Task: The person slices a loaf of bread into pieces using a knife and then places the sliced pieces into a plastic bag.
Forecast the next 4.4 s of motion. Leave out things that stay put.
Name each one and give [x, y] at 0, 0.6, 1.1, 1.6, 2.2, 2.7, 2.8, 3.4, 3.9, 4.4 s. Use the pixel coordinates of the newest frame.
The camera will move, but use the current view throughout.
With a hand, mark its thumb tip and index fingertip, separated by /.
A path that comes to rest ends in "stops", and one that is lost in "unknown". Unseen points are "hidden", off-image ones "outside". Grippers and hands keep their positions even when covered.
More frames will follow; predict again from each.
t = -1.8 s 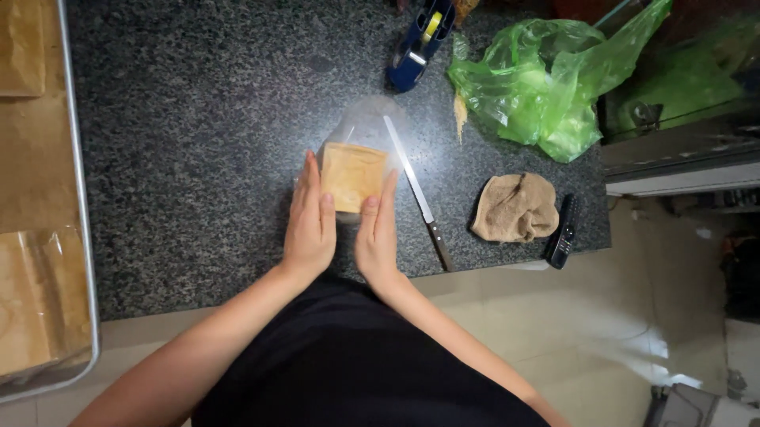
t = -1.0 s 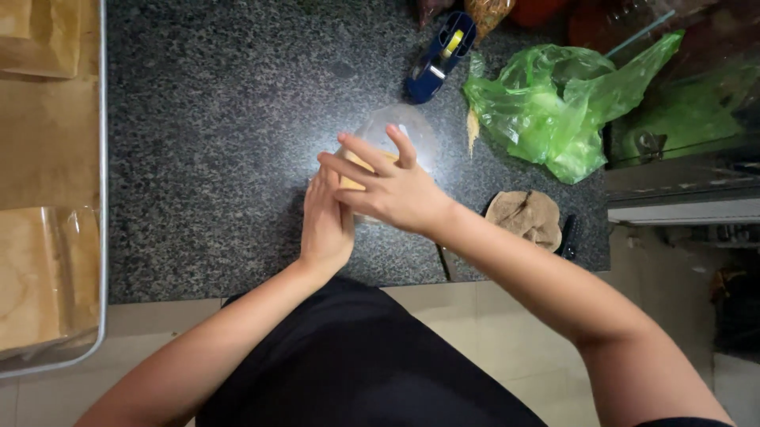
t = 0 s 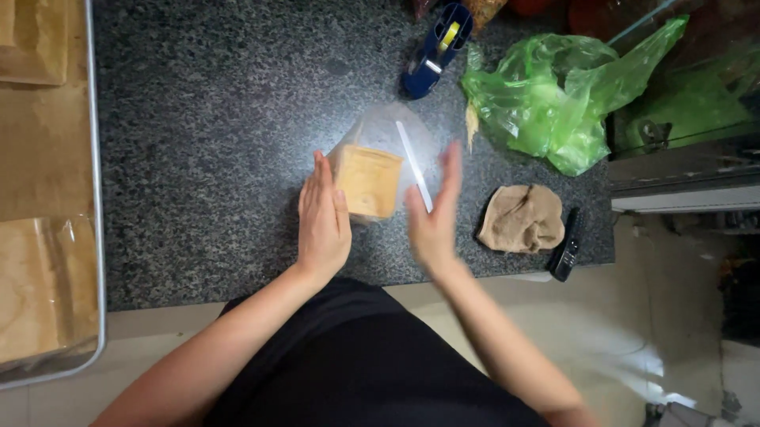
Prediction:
left hand: [341, 192]/[321, 157] [348, 195]/[331, 156] [360, 216]/[364, 173] [355, 216]/[379, 186] [358, 220]/[383, 187] [358, 221]/[383, 188] [358, 220]/[382, 186] [356, 223]/[385, 188] [355, 226]/[384, 191] [369, 205]/[375, 154]
right hand: [412, 188]/[456, 146] [366, 211]/[381, 174] [370, 216]/[382, 172] [410, 166]/[427, 129] [377, 147]/[369, 136] [367, 148]/[352, 136] [371, 150]/[358, 140] [405, 178]/[412, 127] [379, 173]/[397, 133] [383, 163]/[380, 144]

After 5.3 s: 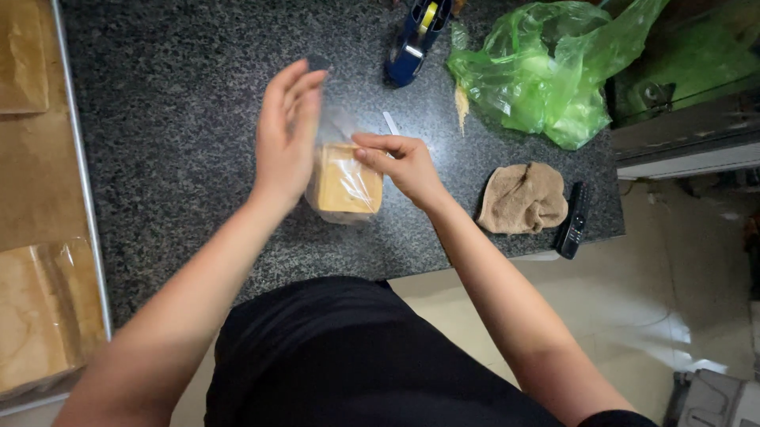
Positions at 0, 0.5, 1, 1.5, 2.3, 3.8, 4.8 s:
left hand: [325, 103]/[311, 71] [357, 227]/[354, 177] [340, 215]/[323, 172] [349, 221]/[352, 182] [350, 220]/[369, 186] [352, 225]/[370, 187] [354, 226]/[371, 189]
right hand: [363, 153]/[358, 141] [360, 154]/[353, 140] [353, 147]/[345, 131] [348, 144]/[338, 133] [372, 151]/[374, 149] [387, 169]/[403, 138] [364, 156]/[361, 111]

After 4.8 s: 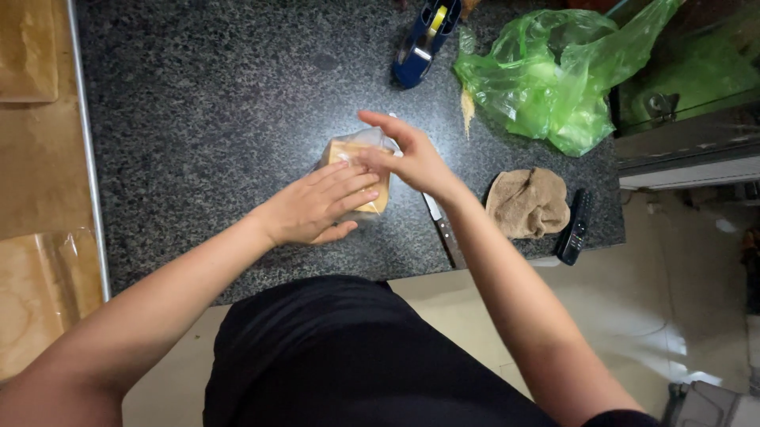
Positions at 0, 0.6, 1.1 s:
left hand: [356, 225]/[375, 189] [352, 223]/[371, 187] [352, 234]/[367, 223]
right hand: [368, 155]/[366, 110] [365, 180]/[346, 163] [380, 203]/[372, 158]

